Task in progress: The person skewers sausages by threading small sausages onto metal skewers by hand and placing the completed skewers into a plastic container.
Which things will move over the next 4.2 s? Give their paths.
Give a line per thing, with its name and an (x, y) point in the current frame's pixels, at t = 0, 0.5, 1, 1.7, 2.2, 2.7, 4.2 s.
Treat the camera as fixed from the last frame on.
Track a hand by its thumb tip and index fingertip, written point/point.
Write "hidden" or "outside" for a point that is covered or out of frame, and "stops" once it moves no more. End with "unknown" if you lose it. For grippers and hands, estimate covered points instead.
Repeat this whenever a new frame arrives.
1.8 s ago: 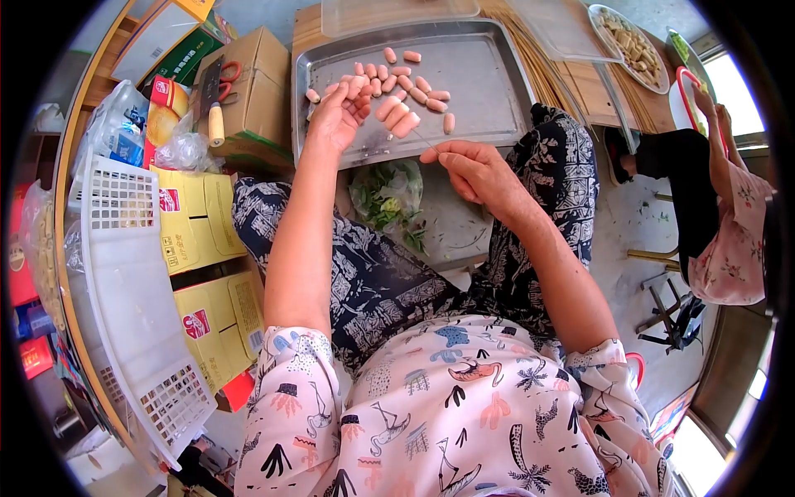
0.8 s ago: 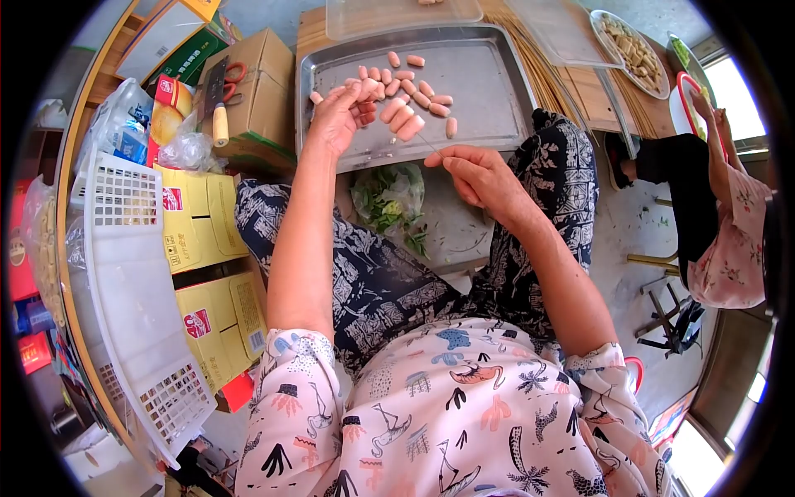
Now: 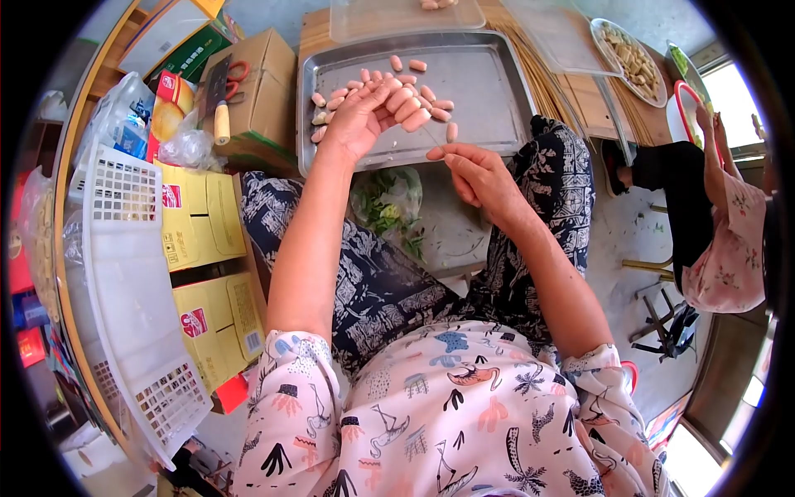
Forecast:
metal skewer with sausages: (422, 128) (421, 127) (421, 128) (425, 125) (428, 123) (425, 121) (439, 1)
left hand: (386, 76)/(407, 79) (384, 76)/(404, 80) (393, 84)/(401, 79) (409, 91)/(415, 86) (426, 102)/(431, 101) (416, 93)/(422, 88) (354, 62)/(373, 58)

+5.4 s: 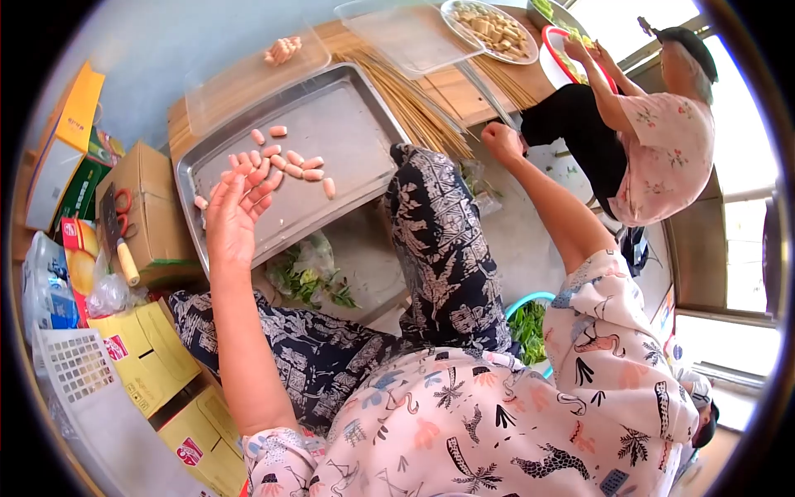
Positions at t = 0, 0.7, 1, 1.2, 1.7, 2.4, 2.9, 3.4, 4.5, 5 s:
thin metal skewer: hidden hidden hidden (445, 110) (446, 113) (325, 271) (325, 245) (365, 200) (322, 222) (322, 226)
small pink sausage: (329, 188) (329, 188) (329, 188) (329, 188) (329, 188) (329, 188) (329, 188) (329, 188) (245, 184) (244, 185)
left hand: (238, 177)/(250, 165) (260, 173)/(270, 164) (258, 174)/(269, 165) (261, 174)/(270, 166) (258, 176)/(269, 169) (231, 183)/(241, 174) (271, 194)/(286, 188) (306, 190)/(308, 185) (238, 178)/(250, 181) (240, 176)/(248, 174)
right hand: (484, 133)/(486, 134) (461, 130)/(464, 130) (463, 127)/(465, 126) (467, 128)/(466, 127) (467, 117)/(474, 124) (361, 299)/(365, 299) (322, 249)/(319, 253) (358, 178)/(345, 189) (333, 220)/(317, 230) (331, 225)/(315, 234)

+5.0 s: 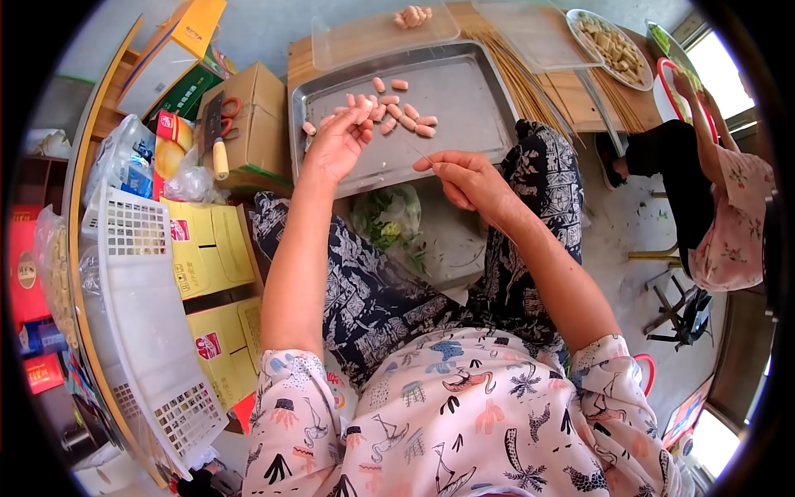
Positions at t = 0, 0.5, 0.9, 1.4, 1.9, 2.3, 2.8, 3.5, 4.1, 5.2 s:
thin metal skewer: (429, 165) (430, 166) (429, 166) (429, 166) (431, 161) (443, 151) (447, 153) (437, 164) stops
small pink sausage: (361, 114) (364, 112) (366, 112) (373, 114) (396, 118) (424, 119) (428, 123) (415, 137) stops
small pink sausage: hidden hidden hidden hidden hidden hidden hidden (384, 110) (383, 107) (406, 117)
left hand: (361, 104)/(369, 104) (359, 103)/(371, 104) (363, 104)/(373, 105) (367, 106)/(374, 104) (389, 111)/(397, 108) (391, 129)/(389, 117) (386, 142)/(389, 130) (377, 101)/(384, 104) (370, 100)/(382, 99) (398, 110)/(401, 104)
right hand: (438, 166)/(420, 171) (438, 168)/(421, 173) (437, 169)/(420, 173) (438, 168)/(419, 171) (436, 160)/(419, 163) (447, 148)/(430, 150) (449, 152)/(432, 154) (443, 163)/(426, 168) stops

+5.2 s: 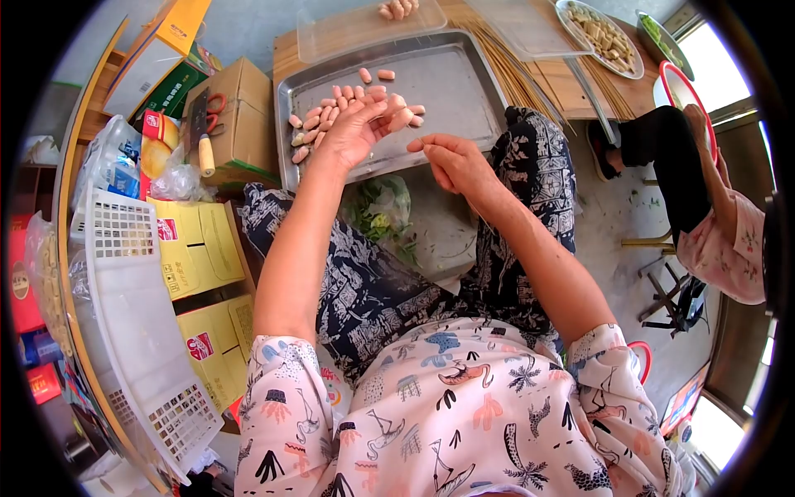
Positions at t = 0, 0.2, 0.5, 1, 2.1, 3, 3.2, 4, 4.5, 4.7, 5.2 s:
thin metal skewer: (422, 147) (425, 145) (452, 129) (446, 131) (428, 150) (427, 151) (427, 150) (427, 148) (426, 148) (428, 144) (454, 130)
small pink sausage: (400, 121) (404, 117) (438, 96) (431, 101) (406, 126) (405, 127) (405, 125) (404, 119) (404, 119) (416, 126) (445, 112)
small pink sausage: (393, 106) (399, 106) (434, 85) (428, 90) (398, 117) (399, 117) (399, 115) (398, 108) (397, 109) (411, 115) (441, 101)
small pink sausage: (414, 119) (414, 119) (414, 119) (419, 132) (374, 95) (376, 99) (378, 99) (388, 99) (388, 101) (402, 105) (438, 91)
left hand: (384, 98)/(387, 93) (390, 100)/(393, 93) (402, 123)/(407, 113) (412, 141)/(417, 130) (373, 92)/(380, 90) (373, 91)/(385, 94) (376, 91)/(387, 94) (384, 92)/(393, 93) (390, 94)/(397, 93) (400, 99)/(407, 99) (376, 112)/(378, 104)
right hand: (428, 147)/(411, 153) (431, 144)/(414, 148) (454, 126)/(437, 125) (450, 131)/(434, 131) (434, 151)/(417, 157) (434, 152)/(417, 157) unknown

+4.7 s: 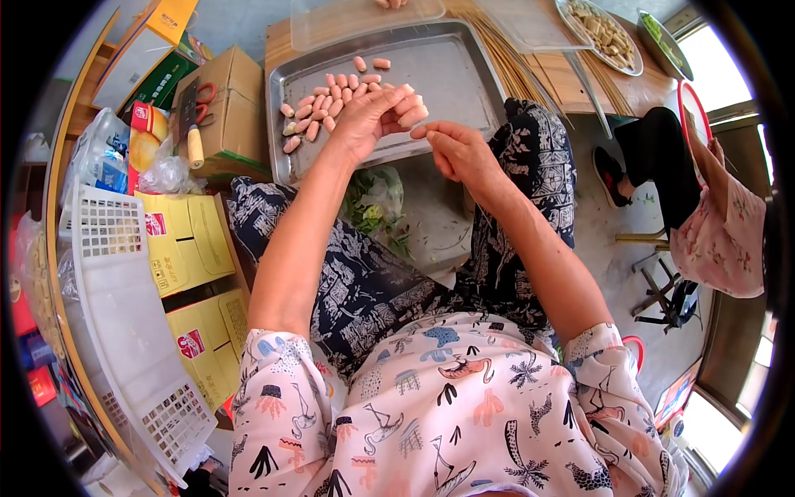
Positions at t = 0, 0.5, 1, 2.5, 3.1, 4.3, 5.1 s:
thin metal skewer: (426, 134) (450, 121) hidden hidden (424, 143) (424, 137) (427, 135)
small pink sausage: (414, 116) (444, 102) hidden hidden (412, 126) (413, 121) (417, 117)
small pink sausage: (409, 104) (440, 90) hidden hidden (406, 115) (406, 110) (408, 101)
small pink sausage: (401, 93) (435, 79) hidden hidden (394, 106) hidden (397, 91)
small pink sausage: hidden hidden hidden (373, 86) (380, 89) (389, 90) (392, 83)
left hand: (398, 87)/(404, 88) (371, 101)/(373, 93) (377, 122)/(375, 113) (366, 84)/(370, 80) (373, 84)/(378, 80) (393, 91)/(396, 90) (410, 106)/(415, 100)
right hand: (430, 134)/(413, 139) (456, 118)/(441, 121) unknown

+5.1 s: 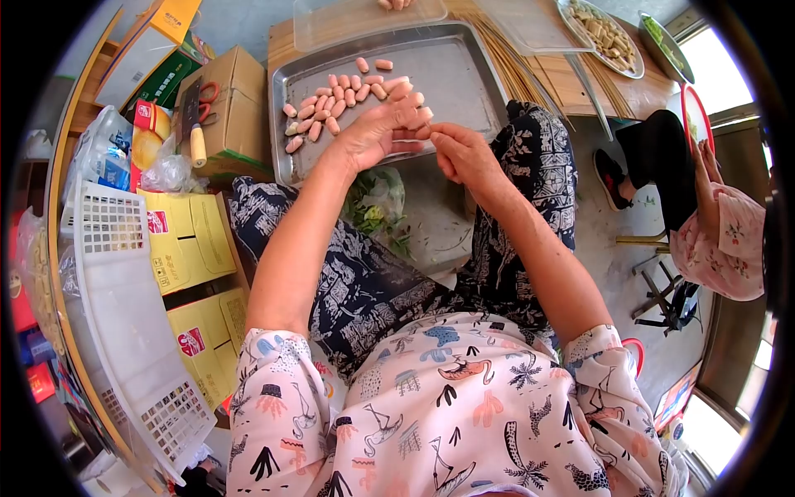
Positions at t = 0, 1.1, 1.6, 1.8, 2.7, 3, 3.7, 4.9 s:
thin metal skewer: (430, 135) (399, 113) (396, 96) (395, 60) (430, 4) stops
small pink sausage: (420, 118) hidden hidden (353, 55) hidden hidden hidden hidden
small pink sausage: (411, 102) (359, 77) (346, 68) (357, 40) hidden hidden hidden hidden
small pink sausage: (400, 92) (349, 68) (335, 63) (345, 35) hidden hidden hidden hidden
small pink sausage: (395, 83) (342, 61) (328, 59) (336, 31) hidden hidden hidden hidden
thin metal skewer: hidden hidden hidden hidden hidden hidden (551, 99) (539, 65)
left hand: (413, 107)/(418, 101) (369, 82)/(374, 78) (354, 77)/(362, 78) (347, 76)/(353, 74) (366, 68)/(380, 67) (362, 68)/(373, 68) (374, 84)/(383, 83) (376, 82)/(387, 83)
right hand: (434, 137)/(418, 145) (426, 147)/(425, 143) (425, 120)/(424, 116) (427, 72)/(426, 73) (440, 8)/(446, 11) (480, 22)/(484, 25) (573, 124)/(573, 125) (564, 86)/(571, 100)

